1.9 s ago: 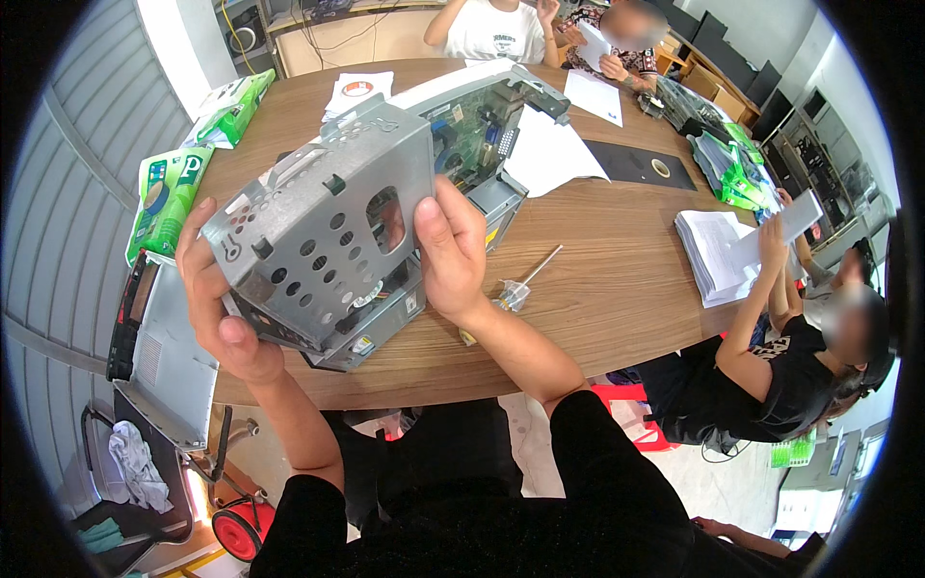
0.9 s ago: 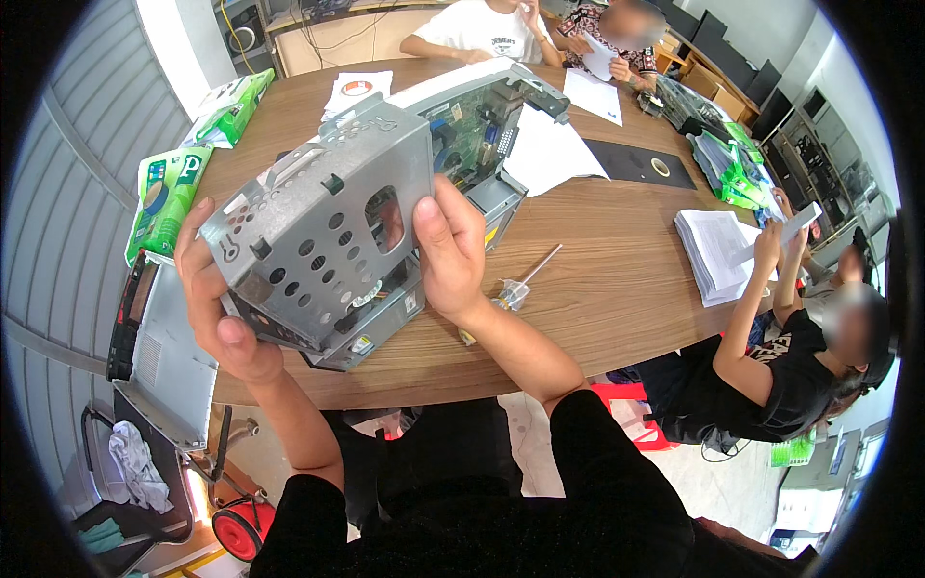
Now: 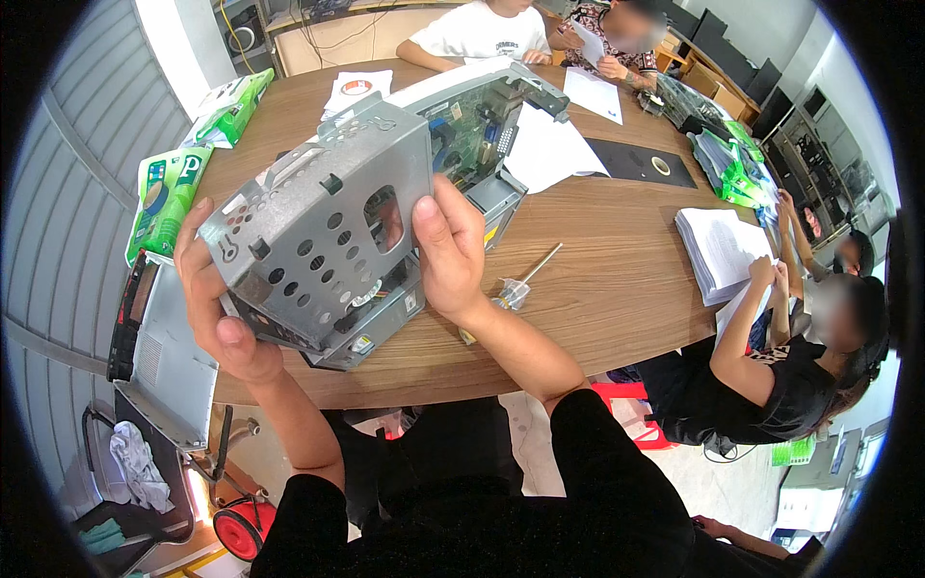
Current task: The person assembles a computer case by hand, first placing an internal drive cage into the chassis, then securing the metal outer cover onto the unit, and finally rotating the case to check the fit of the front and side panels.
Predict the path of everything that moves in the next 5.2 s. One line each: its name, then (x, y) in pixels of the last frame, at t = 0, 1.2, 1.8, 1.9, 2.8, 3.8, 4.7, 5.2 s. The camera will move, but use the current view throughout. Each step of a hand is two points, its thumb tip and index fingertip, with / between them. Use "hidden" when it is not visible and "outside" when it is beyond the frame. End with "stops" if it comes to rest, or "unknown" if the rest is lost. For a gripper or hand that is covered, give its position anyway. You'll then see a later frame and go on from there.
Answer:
perforated metal drive cage: (327, 228) (326, 228) (337, 216) (363, 208) (413, 159) (521, 190) (492, 177) (468, 190)
open computer chassis: (405, 218) (404, 218) (379, 232) (379, 232) (379, 232) (379, 232) (379, 239) (378, 240)
left hand: (223, 328)/(247, 249) (223, 328)/(246, 247) (191, 435)/(165, 353) (263, 533)/(266, 506) outside (257, 450)/(202, 399) (267, 269)/(201, 192) (252, 266)/(198, 200)
right hand: (424, 200)/(398, 216) (420, 206)/(389, 200) (423, 193)/(396, 199) (437, 192)/(412, 194) (466, 164)/(439, 157) (573, 182)/(551, 163) (544, 193)/(521, 189) (530, 209)/(506, 210)

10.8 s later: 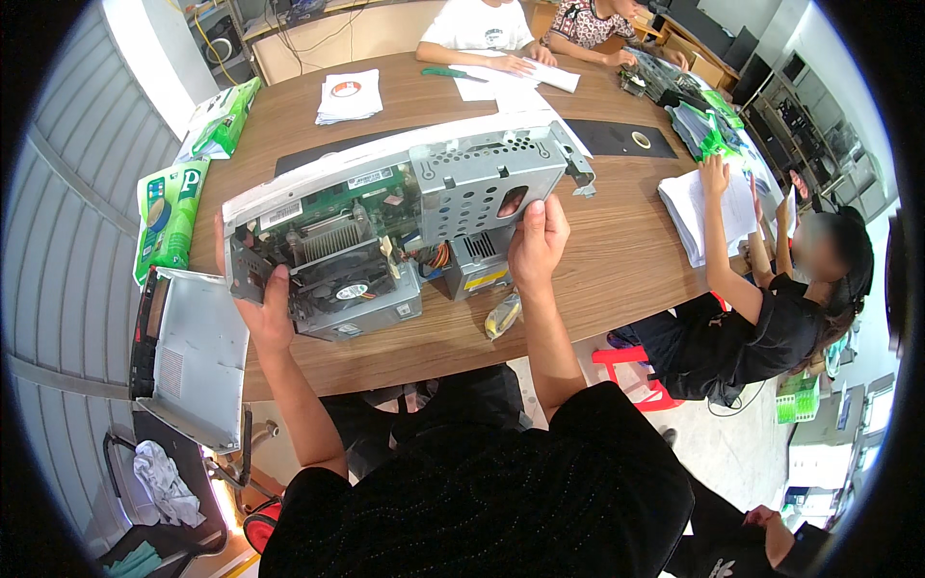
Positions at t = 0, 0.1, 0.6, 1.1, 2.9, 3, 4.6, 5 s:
perforated metal drive cage: (487, 182) (487, 182) (486, 183) hidden (428, 373) (424, 367) (417, 367) (408, 366)
left hand: (284, 267)/(230, 218) (284, 267)/(229, 217) (284, 267)/(230, 217) (284, 266)/(224, 217) (367, 414)/(366, 405) (361, 405)/(364, 399) (395, 403)/(385, 384) (375, 405)/(372, 386)

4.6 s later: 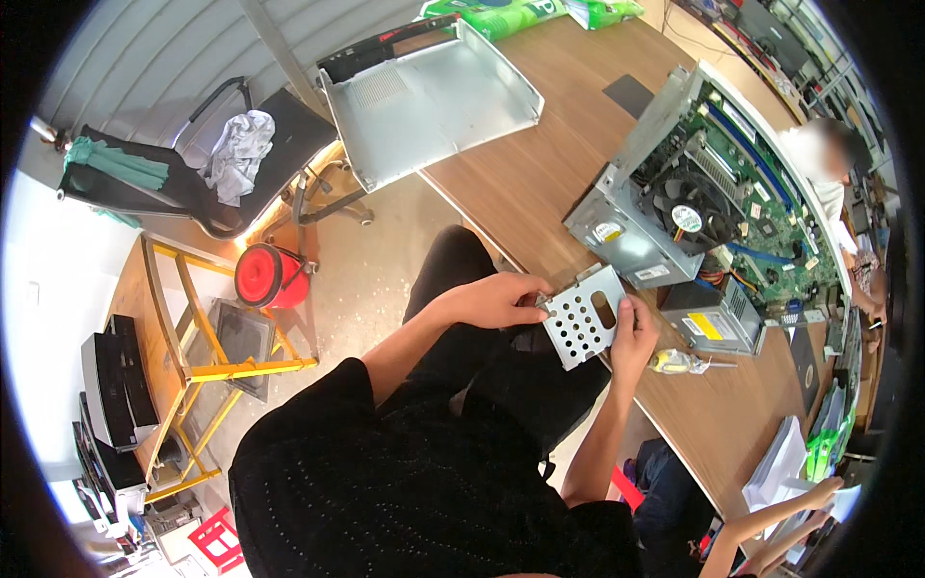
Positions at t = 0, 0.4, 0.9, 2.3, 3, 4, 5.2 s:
perforated metal drive cage: (584, 316) (583, 307) (592, 301) (573, 313) (594, 335) (770, 279) (750, 266)
left hand: (543, 318)/(549, 297) (530, 300)/(540, 286) (541, 299)/(548, 303) (517, 287)/(517, 312) (535, 297)/(530, 284) (601, 223)/(602, 142) (604, 208)/(603, 115)
right hand: (626, 299)/(625, 296) (634, 307)/(627, 305) (642, 310)/(632, 305) (641, 326)/(626, 299) (627, 364)/(638, 338) (766, 312)/(768, 321) (754, 303)/(754, 308)

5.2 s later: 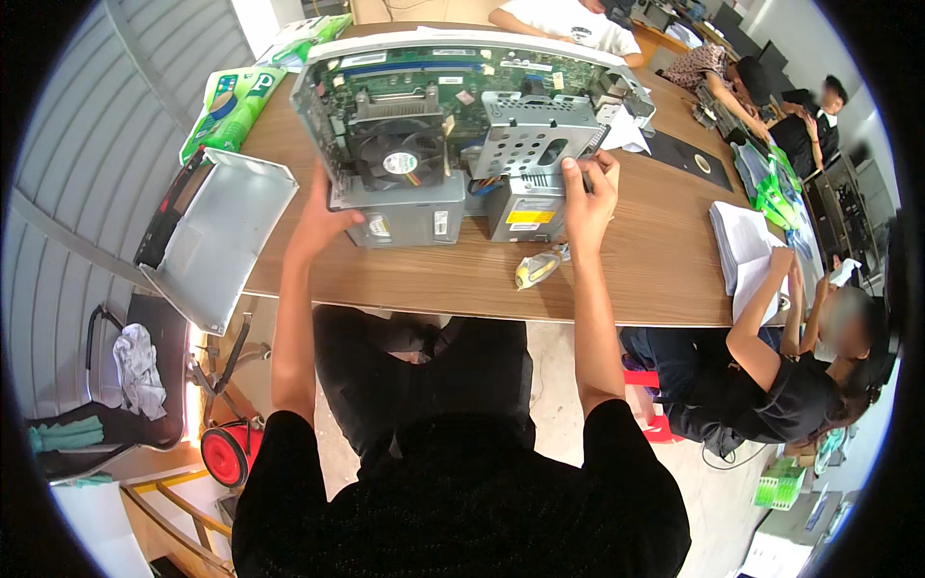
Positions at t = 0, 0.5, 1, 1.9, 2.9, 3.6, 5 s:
perforated metal drive cage: (535, 137) (517, 83) (462, 119) (535, 113) (464, 135) (382, 182) (382, 177)
open computer chassis: (460, 137) (452, 125) (439, 175) (442, 190) (433, 215) stops
left hand: (366, 212)/(324, 142) (363, 149)/(338, 127) (359, 176)/(369, 188) (374, 221)/(354, 211) (354, 248)/(362, 251) (333, 211)/(318, 198) (367, 202)/(347, 168)
right hand: (563, 160)/(571, 164) (548, 96)/(555, 113) (491, 110)/(498, 125) (572, 126)/(559, 121) (500, 124)/(495, 132) (416, 162)/(427, 177) (407, 171)/(418, 179)

